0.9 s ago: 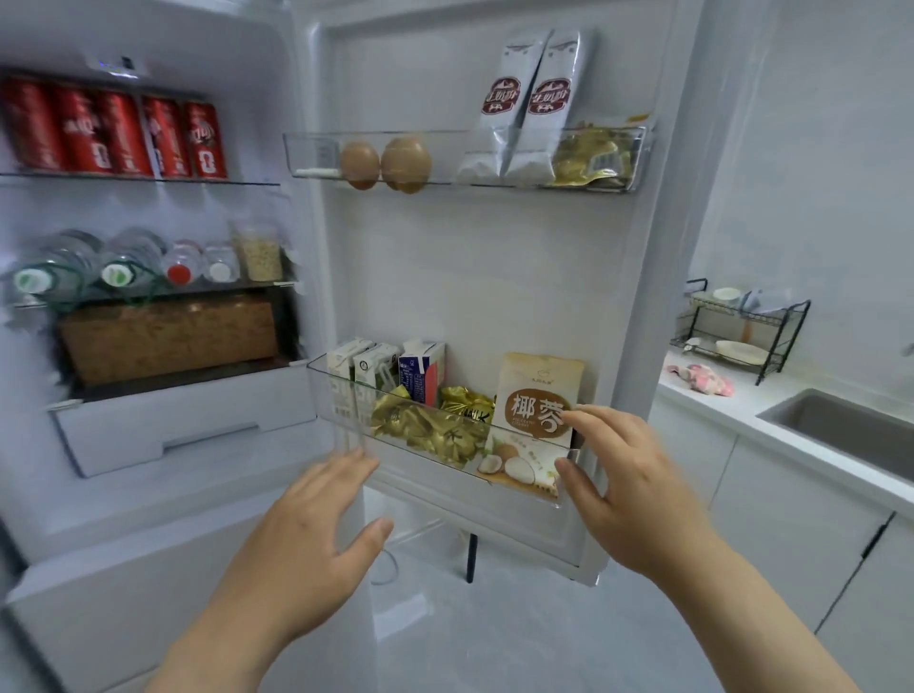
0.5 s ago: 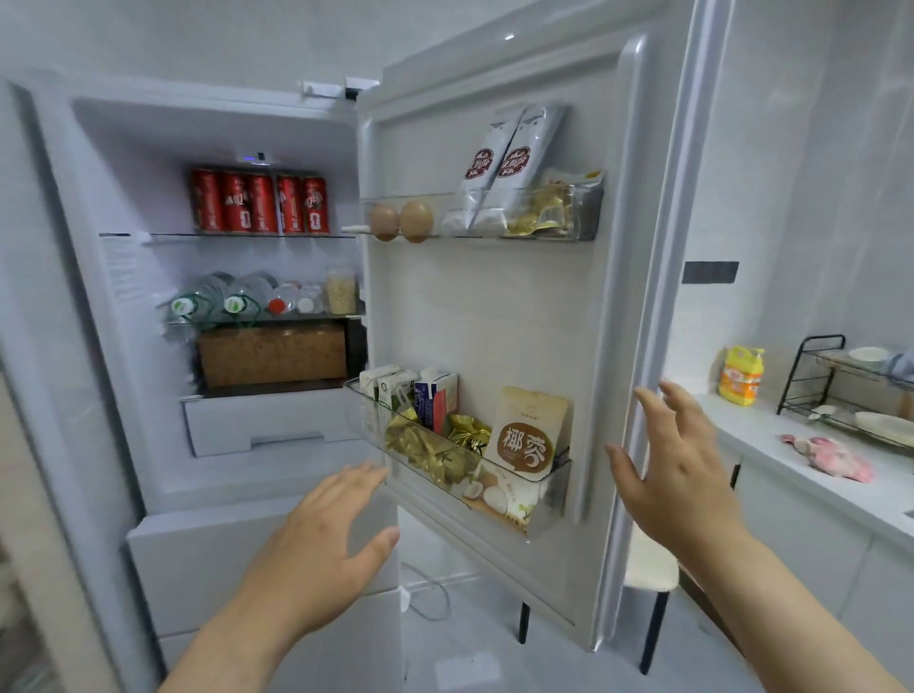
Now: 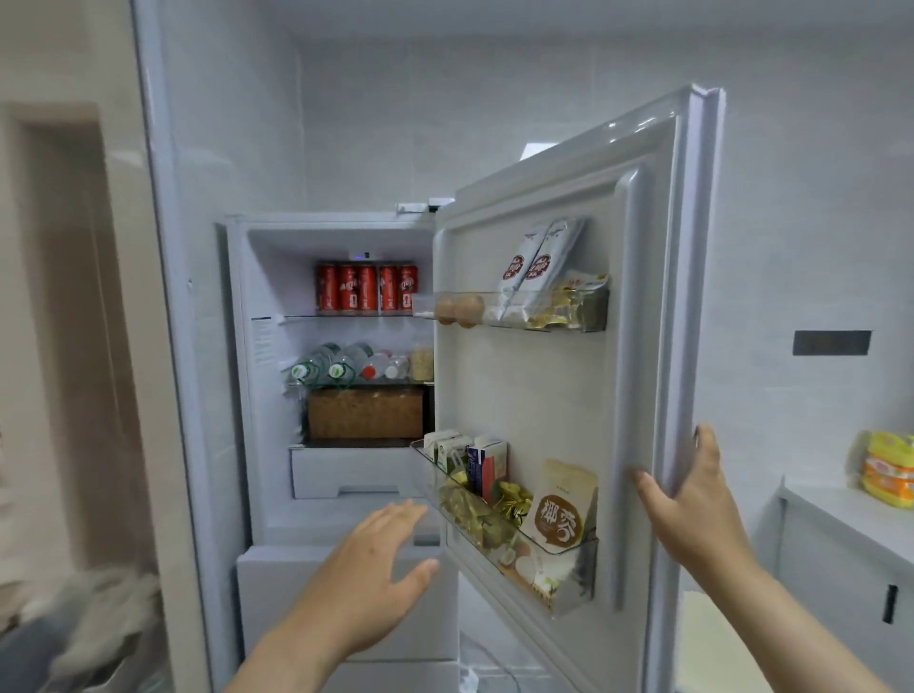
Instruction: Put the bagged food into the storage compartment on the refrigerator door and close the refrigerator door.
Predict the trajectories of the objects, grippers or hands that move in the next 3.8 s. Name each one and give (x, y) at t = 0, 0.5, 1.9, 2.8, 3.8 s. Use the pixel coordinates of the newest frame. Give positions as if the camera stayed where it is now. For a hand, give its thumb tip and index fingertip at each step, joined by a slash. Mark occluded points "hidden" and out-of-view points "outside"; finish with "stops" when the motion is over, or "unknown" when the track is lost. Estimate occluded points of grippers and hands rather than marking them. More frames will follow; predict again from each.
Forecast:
white refrigerator door: (550, 407) (505, 409) (346, 388) (346, 373) (370, 369)
left hand: (436, 550)/(426, 488) (455, 538)/(444, 465) (195, 402)/(186, 373) (229, 396)/(196, 349) (268, 401)/(236, 356)
right hand: (634, 473)/(698, 422) (543, 504)/(545, 454) (290, 402)/(298, 346) (343, 398)/(344, 346) (364, 387)/(363, 344)

